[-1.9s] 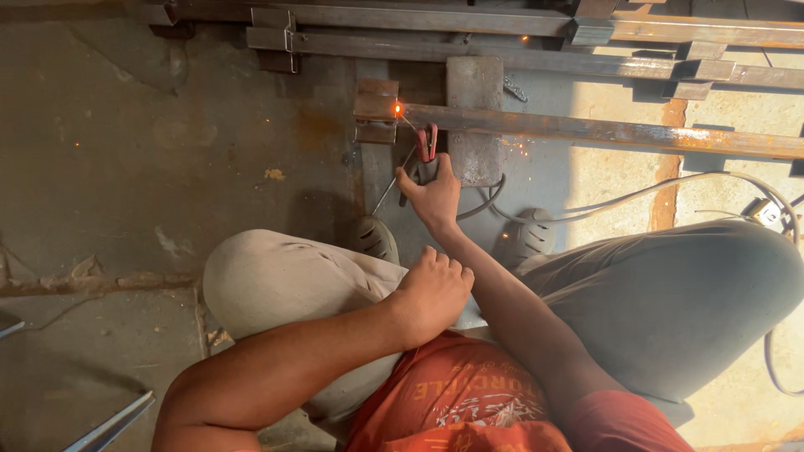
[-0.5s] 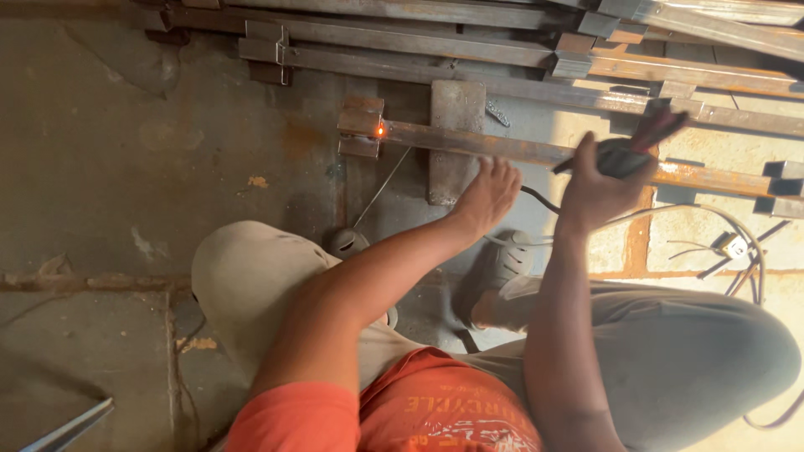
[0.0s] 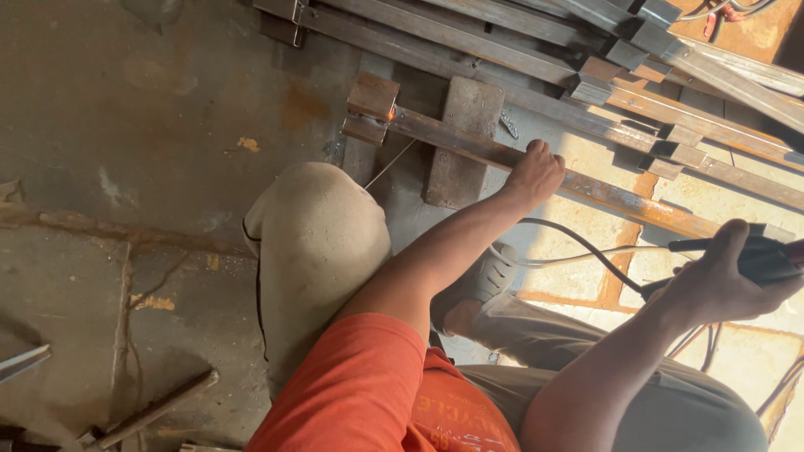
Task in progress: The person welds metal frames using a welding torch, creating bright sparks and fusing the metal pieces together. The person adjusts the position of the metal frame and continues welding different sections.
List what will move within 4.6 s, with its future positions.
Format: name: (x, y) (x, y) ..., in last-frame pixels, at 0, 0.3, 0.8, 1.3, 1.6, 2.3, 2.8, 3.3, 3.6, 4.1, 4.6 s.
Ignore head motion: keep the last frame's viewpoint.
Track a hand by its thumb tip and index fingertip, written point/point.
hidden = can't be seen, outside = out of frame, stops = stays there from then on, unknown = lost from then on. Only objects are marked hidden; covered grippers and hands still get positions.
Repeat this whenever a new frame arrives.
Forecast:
black and red welding electrode holder: (761, 259) (758, 245) (582, 179) (434, 175) (422, 170) (418, 163) (416, 160) (415, 161) (415, 169) stops
left hand: (552, 165)/(546, 159) (548, 166)/(546, 171) (457, 263)/(476, 240) (436, 306)/(442, 278) (433, 320)/(441, 292) (434, 318)/(446, 289) (421, 321)/(431, 300) (420, 322)/(430, 300) (427, 320)/(431, 302) (428, 319)/(433, 299) (418, 317)/(425, 298)
right hand: (738, 226)/(782, 239) (729, 216)/(769, 221) (557, 161)/(569, 173) (399, 176)/(425, 180) (391, 177)/(419, 177) (387, 170)/(412, 171) (387, 166)/(409, 168) (388, 166)/(412, 166) (385, 176)/(412, 175) (385, 175)/(412, 178) (383, 174)/(409, 172)

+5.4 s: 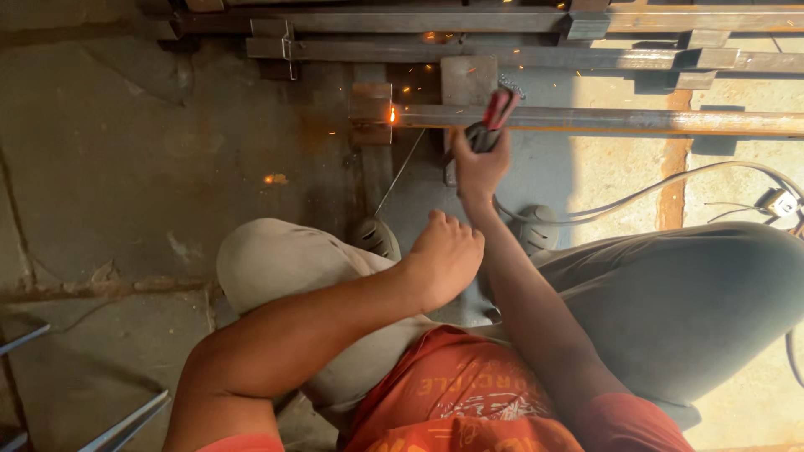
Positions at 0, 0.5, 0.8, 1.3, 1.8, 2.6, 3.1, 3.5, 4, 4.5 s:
black and red welding electrode holder: (486, 131) (737, 163) (719, 176) (733, 134) (501, 137) (395, 166) (391, 165) stops
rusty square steel tube with brackets: (601, 121) (554, 127) (549, 130) (543, 131) (520, 143) stops
left hand: (463, 254)/(461, 246) (511, 126)/(512, 103) (514, 121)/(510, 109) (521, 124)/(519, 130) (453, 311)/(460, 299) (432, 317)/(431, 293) (425, 310)/(425, 291) (422, 307)/(423, 290) (432, 310)/(431, 294) (424, 313)/(426, 296)
right hand: (457, 129)/(479, 132) (711, 142)/(702, 163) (740, 143)/(728, 154) (700, 111)/(742, 121) (470, 137)/(488, 146) (367, 179)/(392, 177) (364, 176)/(387, 172) (363, 177)/(383, 172) (364, 178)/(387, 172) (360, 183)/(383, 179)

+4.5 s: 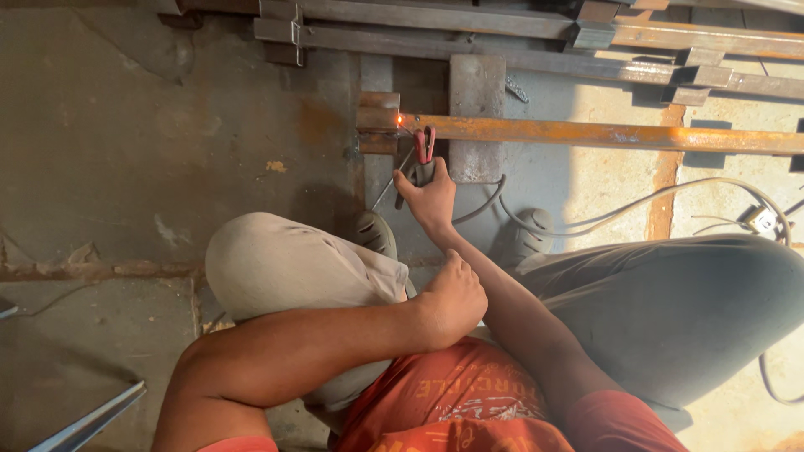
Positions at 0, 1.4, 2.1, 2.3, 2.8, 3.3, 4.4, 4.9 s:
black and red welding electrode holder: (423, 161) (627, 125) (742, 138) (731, 127) (794, 164) outside outside outside
rusty square steel tube with brackets: (603, 134) (603, 134) (585, 120) (585, 120) (597, 118) (597, 118) (597, 118) (589, 119)
left hand: (458, 309)/(458, 292) (487, 189)/(485, 172) (537, 117)/(524, 113) (544, 121)/(542, 97) (540, 195)/(545, 170) (513, 226)/(527, 200) (505, 213)/(514, 199) (536, 140)/(549, 110)
right hand: (397, 173)/(419, 171) (595, 108)/(613, 122) (703, 115)/(770, 120) (690, 107)/(746, 108) outside outside outside outside

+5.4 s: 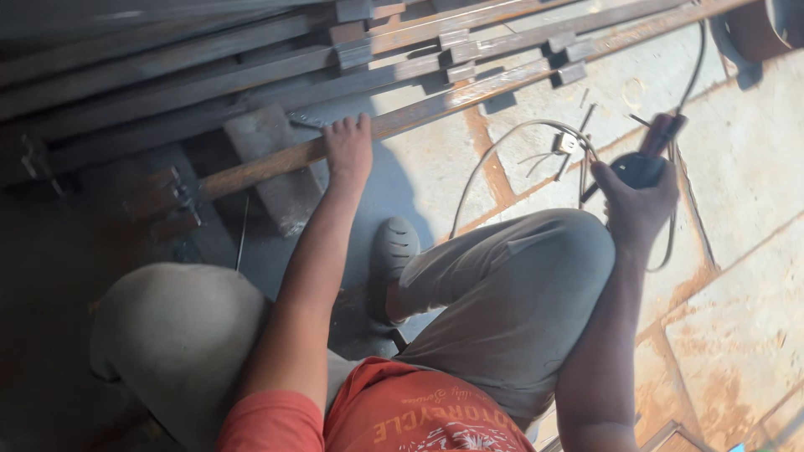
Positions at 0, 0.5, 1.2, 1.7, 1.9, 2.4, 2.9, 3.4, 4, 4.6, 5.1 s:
black and red welding electrode holder: (642, 166) (623, 157) (608, 150) (619, 156) (612, 151) (639, 148) (632, 151) (637, 165) (645, 176) (558, 192) (509, 201)
rusty square steel tube with brackets: (400, 119) (406, 119) (405, 136) (387, 152) (371, 162) (300, 173) (269, 171) (284, 167) (276, 173) (279, 169) (293, 163)
left hand: (362, 130)/(361, 115) (350, 128)/(350, 124) (345, 152)/(347, 146) (309, 187)/(307, 170) (289, 205)/(283, 185) (139, 251)/(121, 225) (23, 252)/(27, 237) (99, 239)/(85, 229) (142, 217)/(144, 175) (195, 223)/(184, 176) (175, 227)/(154, 183)
right hand: (599, 166)/(634, 166) (576, 161)/(612, 158) (559, 155)/(597, 153) (572, 153)/(608, 154) (567, 150)/(604, 151) (592, 144)/(631, 139) (593, 142)/(607, 161) (591, 157)/(627, 157) (597, 169)/(634, 167) (692, 321)/(716, 317) (506, 208)/(501, 198)

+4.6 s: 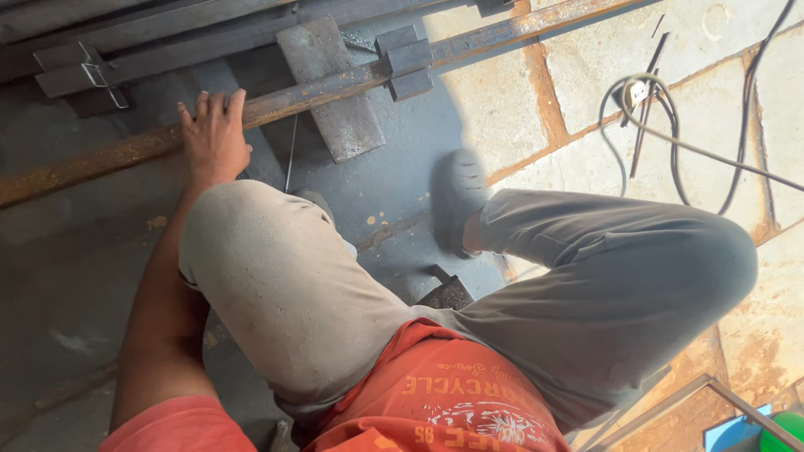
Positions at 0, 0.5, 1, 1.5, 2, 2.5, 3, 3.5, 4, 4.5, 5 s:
black and red welding electrode holder: (631, 121) (570, 134) (504, 121) (516, 141) (520, 152) (545, 141) (559, 86) (499, 63) (480, 76) (470, 79) (464, 78)
rusty square steel tube with brackets: (333, 87) (345, 85) (338, 98) (330, 98) (324, 98) (347, 88) stops
left hand: (247, 143)/(237, 90) (227, 145)/(209, 97) (216, 154)/(205, 123) (214, 148)/(208, 114) (212, 150)/(203, 112) (199, 132)/(194, 118) (196, 111)/(196, 113) (195, 119)/(193, 116) (188, 127)/(187, 120) (189, 121)/(188, 120) (189, 115)/(190, 112)
right hand: (759, 268)/(787, 265) (567, 141)/(560, 131) (489, 134)/(497, 131) (505, 153)/(509, 157) (510, 166)/(509, 169) (540, 159)/(541, 149) (536, 133)/(577, 68) (487, 115)/(506, 48) (474, 128)/(486, 69) (467, 129)/(478, 71) (464, 128)/(473, 69)

